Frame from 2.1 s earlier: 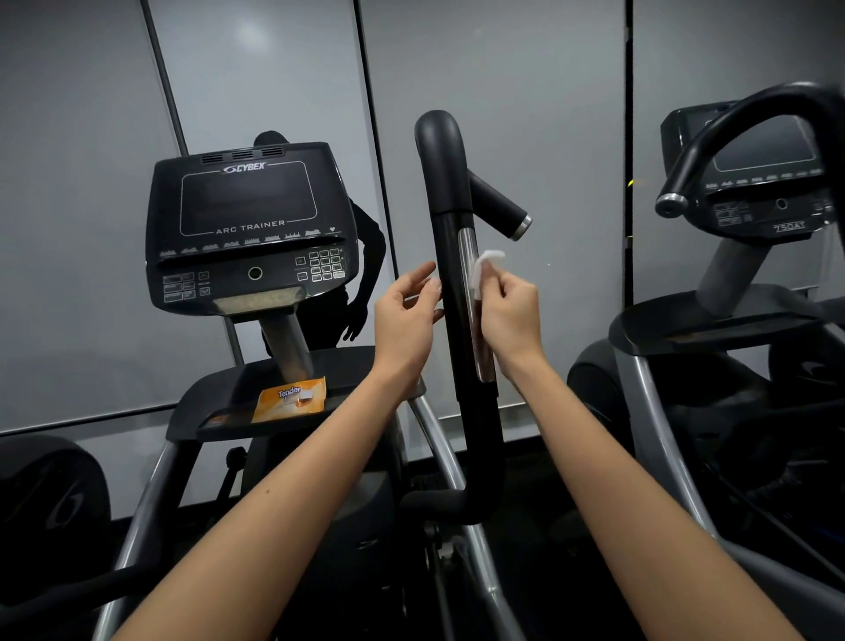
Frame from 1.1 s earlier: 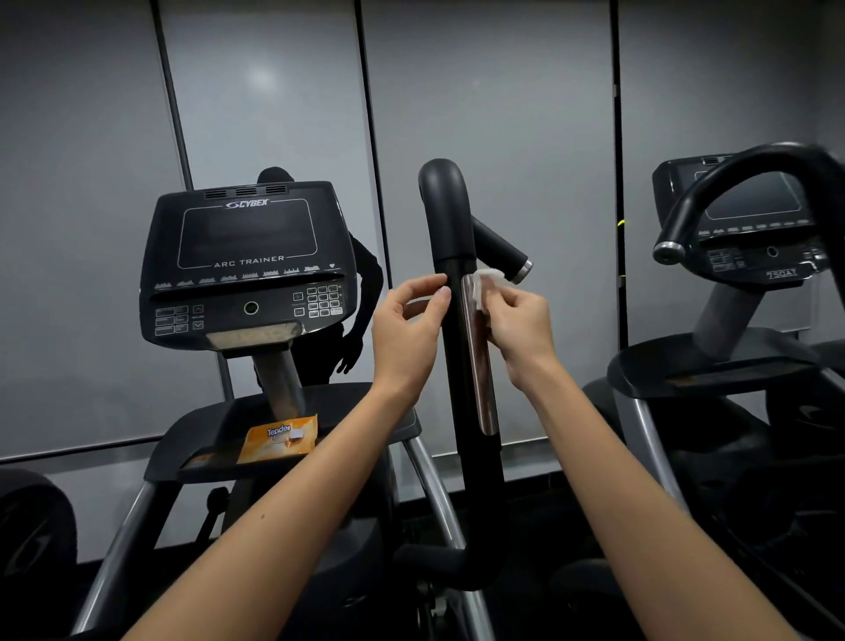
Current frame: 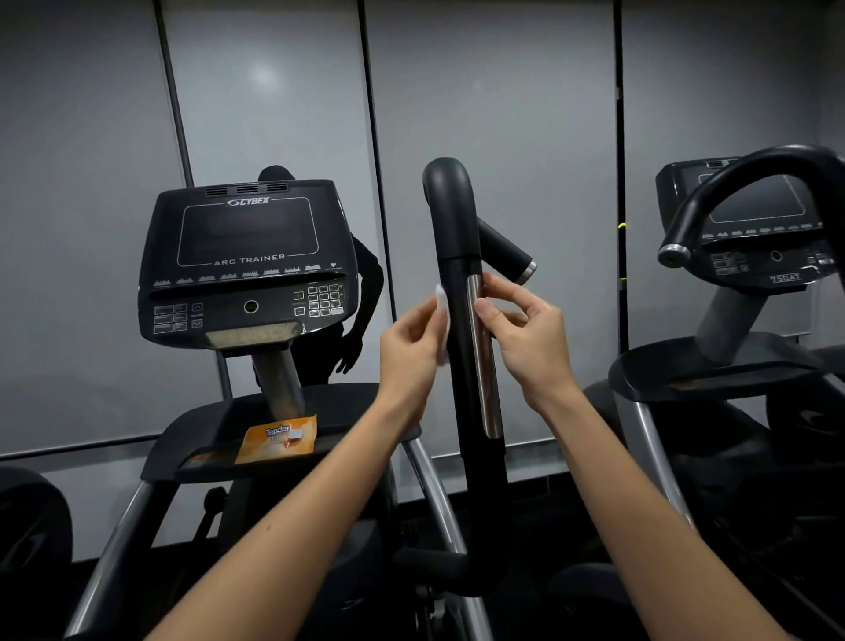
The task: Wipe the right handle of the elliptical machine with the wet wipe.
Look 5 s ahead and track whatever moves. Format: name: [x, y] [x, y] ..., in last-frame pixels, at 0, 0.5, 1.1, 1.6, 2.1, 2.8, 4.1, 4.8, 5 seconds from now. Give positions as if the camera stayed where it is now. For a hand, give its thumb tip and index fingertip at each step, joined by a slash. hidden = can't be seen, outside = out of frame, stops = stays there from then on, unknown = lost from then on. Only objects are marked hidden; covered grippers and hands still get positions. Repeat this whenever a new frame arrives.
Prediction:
white wet wipe: [441, 315] [434, 269] [444, 280] [460, 254] [450, 186] [459, 225] [479, 232] [462, 147] [473, 168]
left hand: [445, 300]/[458, 293] [444, 273]/[458, 263] [449, 272]/[446, 266] [446, 217]/[460, 214] [432, 215]/[425, 198] [451, 227]/[436, 199] [451, 212]/[433, 193] stops
right hand: [476, 301]/[479, 273] [477, 302]/[481, 274] [478, 301]/[480, 275] [492, 217]/[480, 221] [470, 168]/[460, 166] [480, 235]/[461, 229] [498, 245]/[482, 226] [455, 147]/[457, 157] [451, 188]/[453, 191]

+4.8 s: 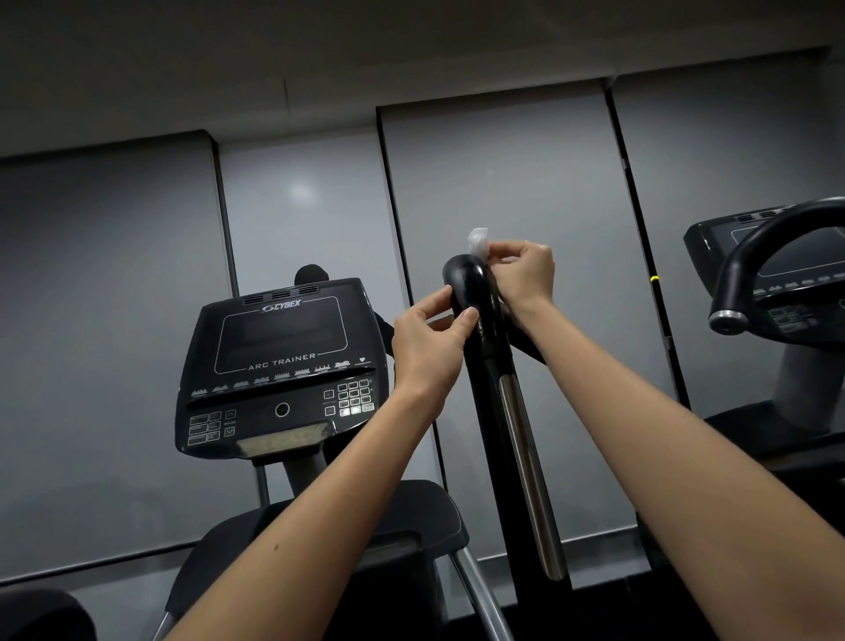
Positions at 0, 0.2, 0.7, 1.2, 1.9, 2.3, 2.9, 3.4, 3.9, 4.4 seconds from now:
white wet wipe: [479, 243] [494, 261] [499, 308] [487, 281] [501, 303] [469, 299] [439, 282] [443, 283] [472, 316] [444, 282]
left hand: [475, 310]/[460, 288] [475, 312]/[460, 290] [476, 310]/[457, 289] [474, 314]/[457, 293] [473, 307]/[461, 293] [438, 296]/[442, 309] [437, 282]/[433, 282] [447, 290]/[447, 294] [466, 325]/[474, 303] [432, 284]/[440, 273]
right hand: [473, 244]/[476, 252] [473, 281]/[475, 284] [515, 319]/[502, 301] [495, 270]/[483, 263] [501, 308]/[500, 301] [520, 304]/[502, 266] [497, 317]/[492, 300] stops

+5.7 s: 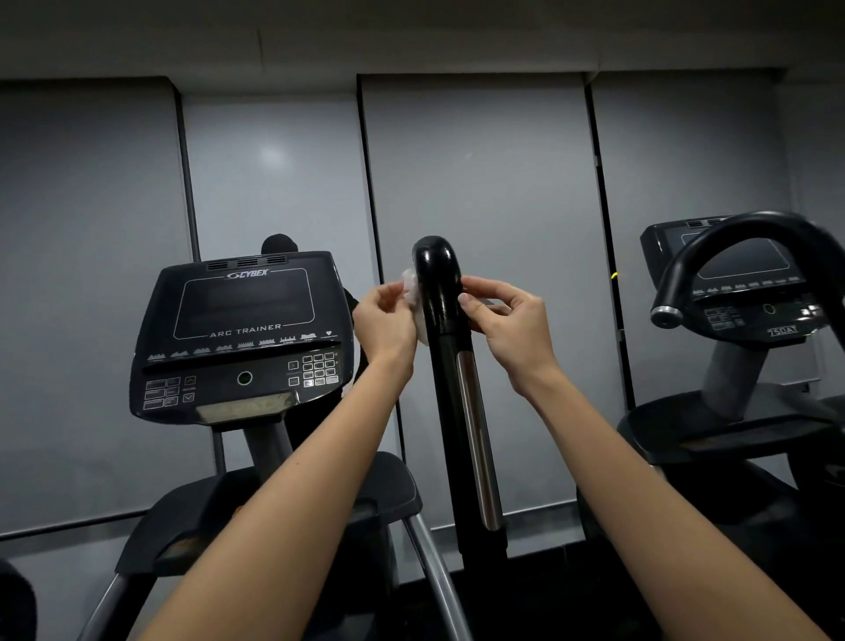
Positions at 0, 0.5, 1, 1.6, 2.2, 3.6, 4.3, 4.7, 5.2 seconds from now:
white wet wipe: [412, 293] [420, 296] [435, 225] [427, 236] hidden [461, 265] [497, 318] [472, 290] [468, 278]
left hand: [409, 282]/[408, 286] [421, 293]/[420, 288] [430, 223]/[425, 215] [423, 236]/[409, 231] [451, 234]/[423, 233] stops
right hand: [459, 299]/[460, 283] [458, 298]/[459, 281] [484, 239]/[470, 233] [434, 231]/[423, 225] [446, 257]/[447, 281] [468, 276]/[467, 286] [518, 330]/[515, 334] [485, 320]/[469, 316] [461, 272]/[466, 286]

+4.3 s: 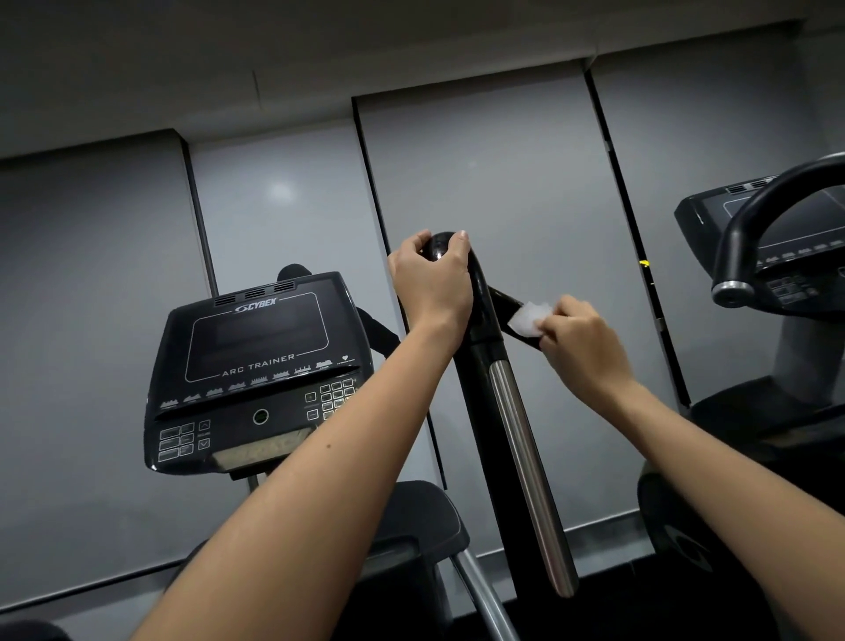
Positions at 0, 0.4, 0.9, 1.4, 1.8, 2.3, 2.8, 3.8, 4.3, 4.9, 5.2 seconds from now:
white wet wipe: [529, 319] [496, 290] [490, 277] [490, 277] [490, 276] [494, 276] [520, 293] [535, 304] [538, 315] [507, 288] [533, 316]
right hand: [557, 330]/[553, 335] [515, 323]/[497, 321] [481, 272]/[488, 287] [473, 264]/[476, 277] [502, 298]/[490, 303] [515, 305]/[497, 304] [542, 293]/[539, 298] [571, 313]/[548, 311] [556, 315]/[541, 309] [522, 301]/[503, 305] [548, 349]/[533, 344]

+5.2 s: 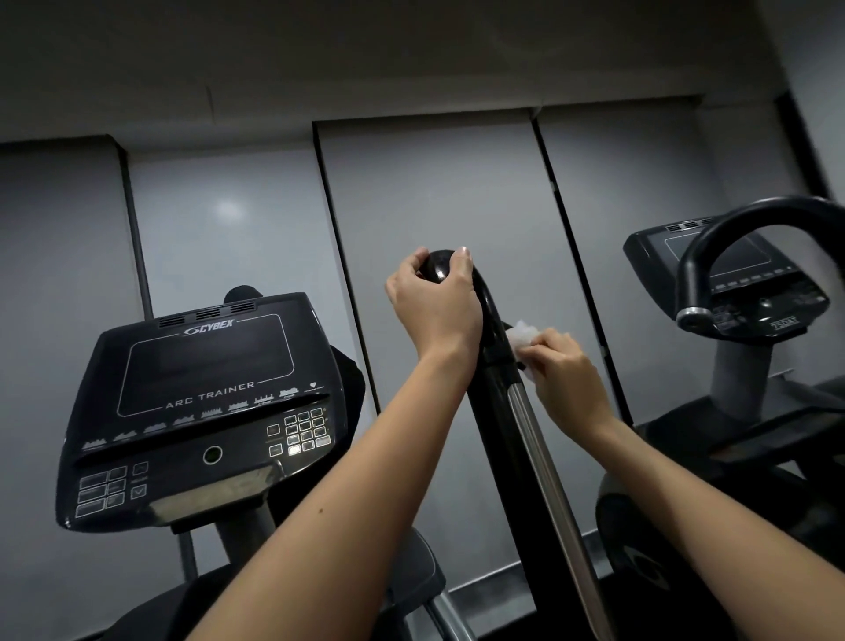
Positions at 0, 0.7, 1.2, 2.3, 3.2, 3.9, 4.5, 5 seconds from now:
white wet wipe: [522, 338] [501, 332] [526, 328] [536, 337] [531, 352] [484, 312] [443, 245] [430, 239]
left hand: [461, 248]/[429, 249] [457, 247]/[430, 254] [465, 246]/[435, 258] [463, 245]/[433, 254] [472, 240]/[436, 252] [429, 251]/[433, 257] [413, 238]/[412, 231] [396, 253]/[404, 255]
right hand: [536, 372]/[522, 367] [530, 356]/[508, 353] [552, 334]/[534, 331] [562, 342]/[540, 339] [551, 371]/[535, 364] [485, 296]/[480, 296] [454, 250]/[443, 231] [464, 247]/[457, 238]

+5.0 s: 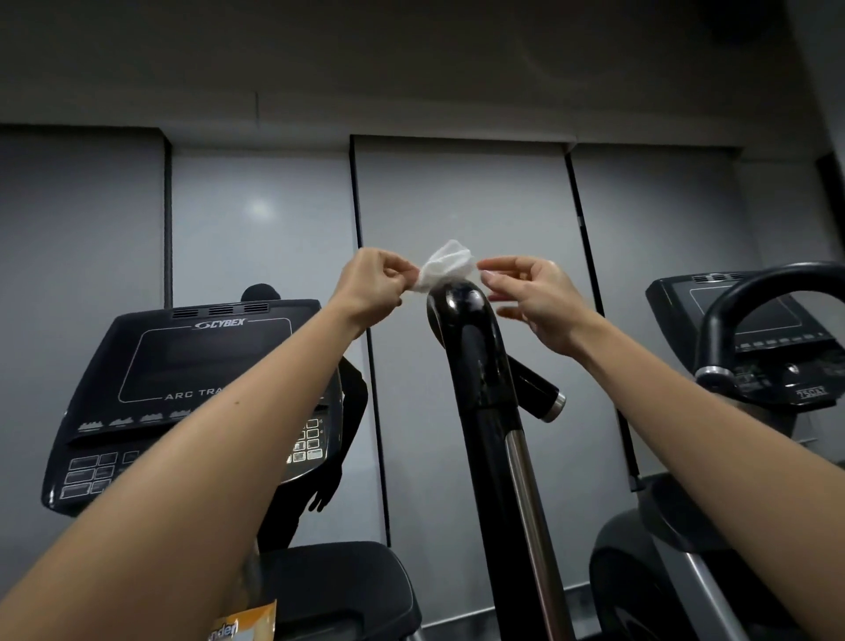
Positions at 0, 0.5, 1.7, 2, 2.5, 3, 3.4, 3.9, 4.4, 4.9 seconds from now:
white wet wipe: [448, 266] [445, 266] [426, 291] [424, 304] [423, 308] [433, 340] [435, 349] [426, 296] [455, 387] [435, 324]
left hand: [412, 275]/[419, 278] [439, 273]/[443, 287] [431, 291]/[434, 289] [428, 313]/[433, 317] [438, 330]/[432, 313] [449, 365]/[448, 344] [446, 371]/[449, 346] [429, 292]/[435, 297] [453, 399]/[462, 389] [433, 331]/[439, 322]
right hand: [481, 278]/[474, 268] [470, 275]/[451, 287] [477, 287]/[445, 309] [477, 288]/[447, 310] [477, 288]/[447, 313] [480, 288]/[448, 312] [482, 287]/[460, 319] [479, 287]/[456, 320] [509, 360]/[499, 330] [512, 371]/[509, 338]

